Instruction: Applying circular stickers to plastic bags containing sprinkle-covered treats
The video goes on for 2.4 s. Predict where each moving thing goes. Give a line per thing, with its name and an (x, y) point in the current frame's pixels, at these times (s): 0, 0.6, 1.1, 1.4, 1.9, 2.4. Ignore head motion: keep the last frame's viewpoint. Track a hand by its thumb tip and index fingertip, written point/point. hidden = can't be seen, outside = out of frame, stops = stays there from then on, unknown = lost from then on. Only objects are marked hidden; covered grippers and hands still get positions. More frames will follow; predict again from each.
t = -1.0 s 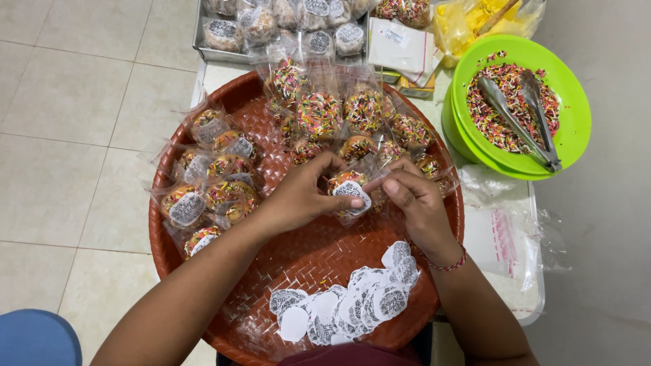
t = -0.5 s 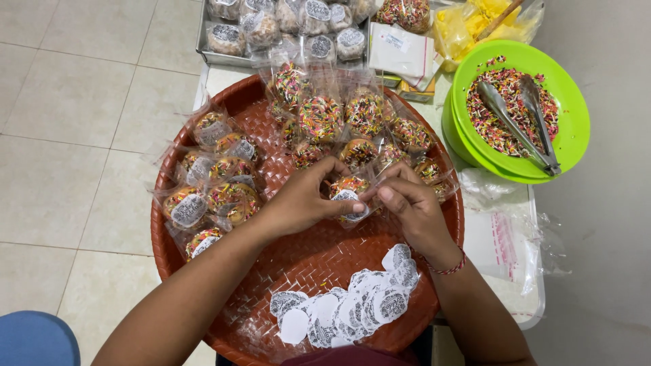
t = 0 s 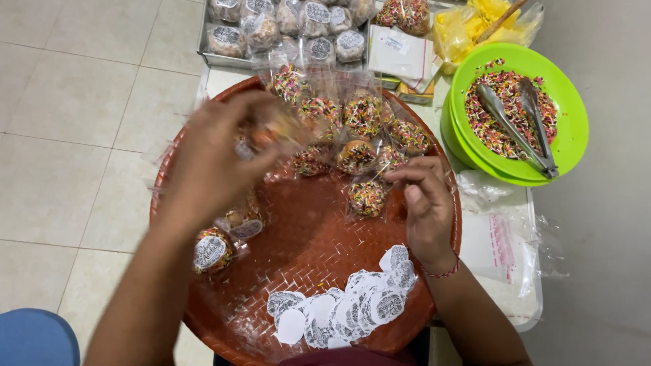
bagged sprinkle treat with round sticker: (267, 132) (254, 99) (247, 106) (247, 106) (247, 106) hidden
bagged sprinkle treat with round sticker: (242, 217) (242, 217) (242, 217) (242, 217) (251, 217) (272, 118)
left hand: (288, 155)/(279, 107) (236, 106)/(227, 110) (246, 105)/(215, 44) (226, 111)/(200, 74) (234, 225)/(232, 218) (247, 126)/(248, 115)
right hand: (413, 187)/(389, 178) (412, 196)/(383, 189) (405, 200)/(378, 190) stops

